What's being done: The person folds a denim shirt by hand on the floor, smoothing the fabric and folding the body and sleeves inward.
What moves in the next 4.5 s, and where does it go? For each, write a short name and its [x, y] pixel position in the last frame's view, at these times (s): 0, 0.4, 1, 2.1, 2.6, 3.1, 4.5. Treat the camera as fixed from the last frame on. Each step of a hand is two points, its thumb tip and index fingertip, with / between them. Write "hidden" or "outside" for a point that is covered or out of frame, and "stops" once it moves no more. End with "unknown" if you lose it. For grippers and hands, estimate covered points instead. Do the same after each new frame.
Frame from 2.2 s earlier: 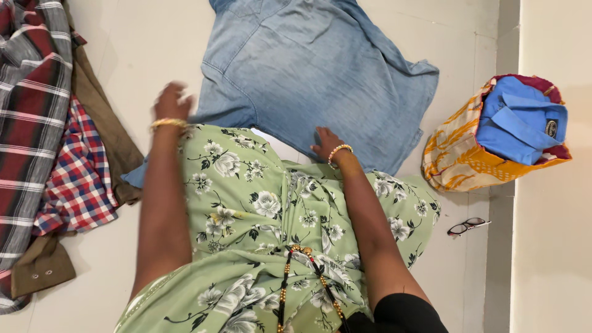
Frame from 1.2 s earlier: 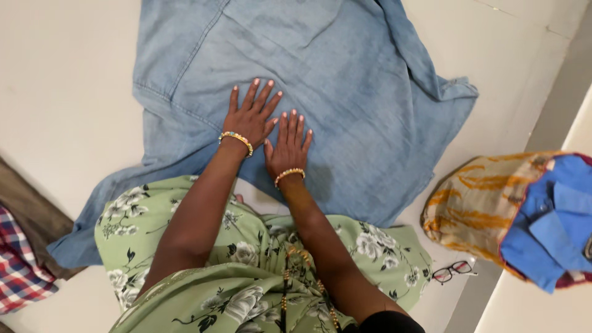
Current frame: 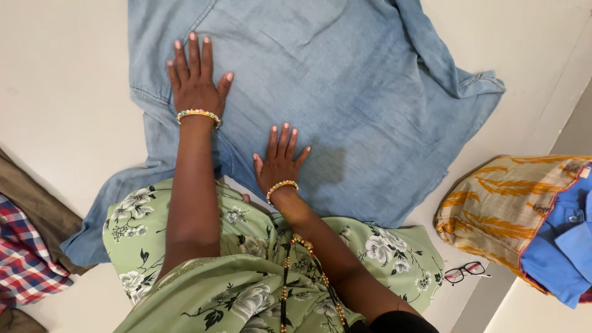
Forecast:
light blue denim shirt: [296, 69] [295, 75] [292, 73] [293, 72] [291, 76] [292, 70] [299, 83]
left hand: [234, 73]/[207, 40] [276, 103]/[273, 69] [256, 85]/[233, 50] [245, 65]/[210, 36] [296, 107]/[297, 75] [282, 89]/[269, 51] [89, 193]/[50, 188]
right hand: [256, 155]/[276, 128] [266, 145]/[292, 119] [361, 130]/[398, 130] [349, 120]/[389, 118] [296, 126]/[325, 103] [307, 118]/[340, 99] [269, 232]/[268, 206]

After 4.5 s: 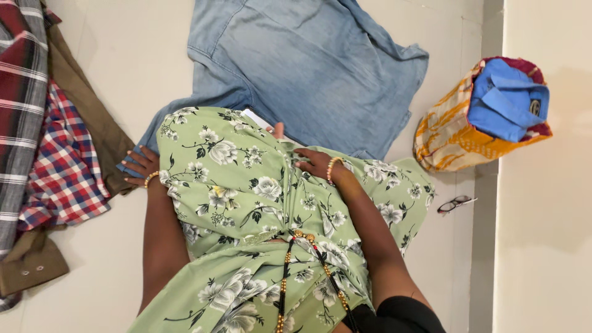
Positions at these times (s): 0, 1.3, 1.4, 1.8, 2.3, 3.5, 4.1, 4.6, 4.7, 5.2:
light blue denim shirt: [303, 56] [303, 56] [303, 56] [303, 56] [303, 56] [327, 47] [328, 46] [328, 47] [325, 50] [327, 60]
left hand: [160, 147]/[136, 140] [186, 176]/[165, 164] [186, 176]/[166, 165] [166, 170]/[143, 162] [192, 63]/[164, 38] [283, 81]/[263, 49] [286, 82]/[262, 49] [290, 91]/[281, 56] [292, 97]/[282, 62] [296, 100]/[282, 65]
right hand: [297, 166]/[295, 151] [300, 184]/[302, 163] [296, 198]/[294, 181] [310, 253]/[298, 246] [301, 219]/[297, 219] [393, 100]/[412, 93] [404, 82]/[423, 74] [293, 103]/[309, 86] [303, 108]/[321, 92] [383, 145]/[403, 143]

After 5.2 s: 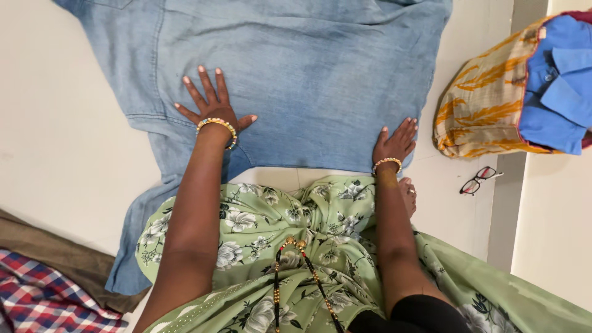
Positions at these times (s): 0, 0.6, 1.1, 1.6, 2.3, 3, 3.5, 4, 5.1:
light blue denim shirt: [282, 48] [285, 46] [284, 43] [283, 42] [275, 44] [264, 24] [263, 27] [263, 29] [279, 34]
left hand: [257, 120]/[216, 69] [201, 89]/[159, 51] [199, 99]/[143, 60] [220, 101]/[164, 56] [234, 90]/[185, 43] [234, 98]/[185, 55] unknown

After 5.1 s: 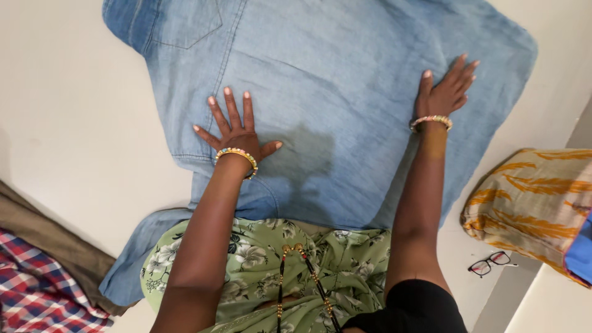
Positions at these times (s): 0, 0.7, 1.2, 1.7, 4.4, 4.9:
light blue denim shirt: [333, 88] [330, 89] [331, 85] [325, 87] [329, 68] [321, 55]

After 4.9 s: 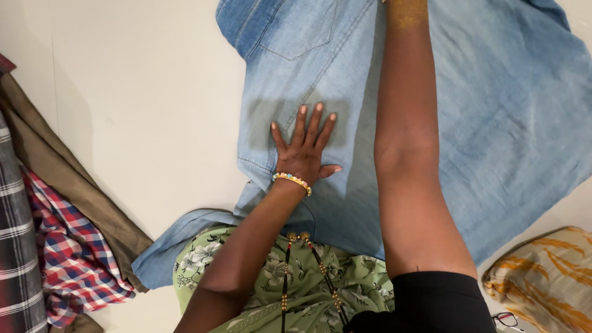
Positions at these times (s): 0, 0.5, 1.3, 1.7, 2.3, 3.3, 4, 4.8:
light blue denim shirt: [407, 104] [408, 123] [393, 135] stops
left hand: [341, 171]/[332, 117] [342, 175]/[334, 122] [335, 180]/[324, 123] [336, 179]/[323, 123] [337, 181]/[325, 124] [338, 181]/[326, 124] [337, 166]/[323, 112] [331, 148]/[313, 106]

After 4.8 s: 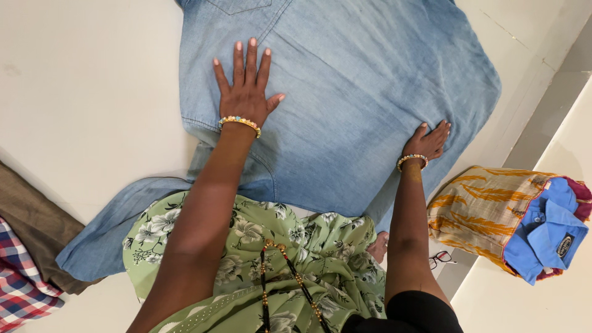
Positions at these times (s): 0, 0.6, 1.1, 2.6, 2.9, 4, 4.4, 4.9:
light blue denim shirt: [335, 81] [333, 81] [334, 81] [333, 80] [333, 80] [340, 63] [345, 58] [350, 68]
right hand: [424, 124]/[446, 122] [428, 127]/[441, 121] [428, 127]/[442, 122] [427, 127]/[444, 123] [427, 127]/[444, 123] [314, 23]/outside outside outside

